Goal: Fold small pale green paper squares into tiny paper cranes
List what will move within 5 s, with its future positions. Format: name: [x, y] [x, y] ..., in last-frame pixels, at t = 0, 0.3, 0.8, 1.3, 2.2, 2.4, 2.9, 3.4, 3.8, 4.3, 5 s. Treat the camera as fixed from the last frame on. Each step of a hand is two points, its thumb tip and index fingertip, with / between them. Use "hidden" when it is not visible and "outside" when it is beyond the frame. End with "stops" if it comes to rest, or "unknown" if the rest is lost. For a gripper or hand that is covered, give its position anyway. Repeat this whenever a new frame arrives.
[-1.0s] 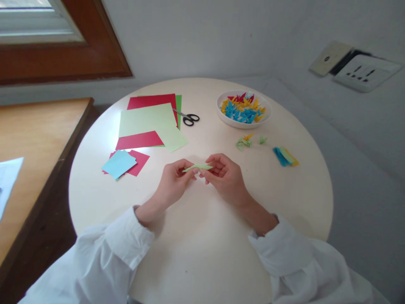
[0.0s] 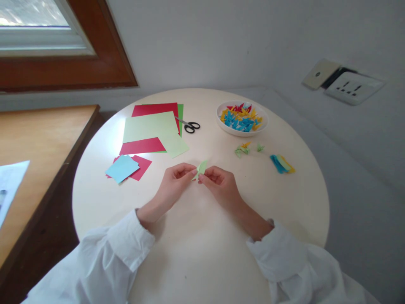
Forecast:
small pale green folded paper: [202, 169] [201, 171] [195, 175] [197, 171] [199, 170] [200, 170] [200, 170] [201, 169] [200, 169] [200, 169] [200, 172]
left hand: [198, 172]/[199, 175] [197, 171]/[196, 172] [194, 171]/[192, 170] [205, 175]/[202, 171] [204, 175]/[200, 175] [203, 175]/[199, 176] [203, 175]/[200, 175] [203, 174]/[199, 174] [203, 173]/[199, 174] [201, 173]/[196, 176] [199, 172]/[198, 177]
right hand: [199, 176]/[201, 180] [197, 179]/[202, 183] [198, 181]/[195, 174] [203, 173]/[203, 173] [203, 173]/[203, 174] [205, 172]/[204, 175] [203, 173]/[204, 177] [205, 172]/[204, 173] [203, 172]/[204, 173] [203, 172]/[203, 173] [200, 175]/[202, 178]

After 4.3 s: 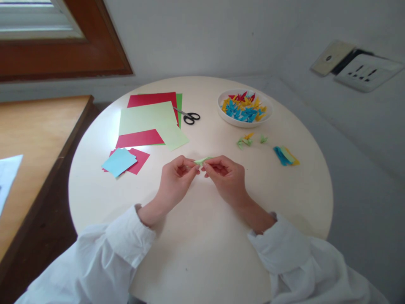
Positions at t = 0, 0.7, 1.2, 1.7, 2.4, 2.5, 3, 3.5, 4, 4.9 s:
small pale green folded paper: [201, 162] [201, 166] [201, 166] [204, 172] [203, 178] [204, 177] [205, 171] [206, 173] [205, 175] [210, 168]
left hand: [202, 166]/[196, 170] [200, 166]/[199, 171] [200, 166]/[197, 172] [209, 168]/[205, 172] [208, 178]/[205, 188] [208, 177]/[204, 187] [207, 174]/[202, 184] [209, 175]/[204, 188] [209, 178]/[203, 189] [196, 160]/[193, 169]
right hand: [204, 165]/[204, 167] [201, 169]/[203, 171] [201, 165]/[213, 160] [202, 162]/[210, 181] [199, 170]/[205, 187] [199, 168]/[208, 186] [201, 164]/[212, 180] [202, 168]/[213, 184] [200, 172]/[216, 187] [215, 155]/[223, 176]

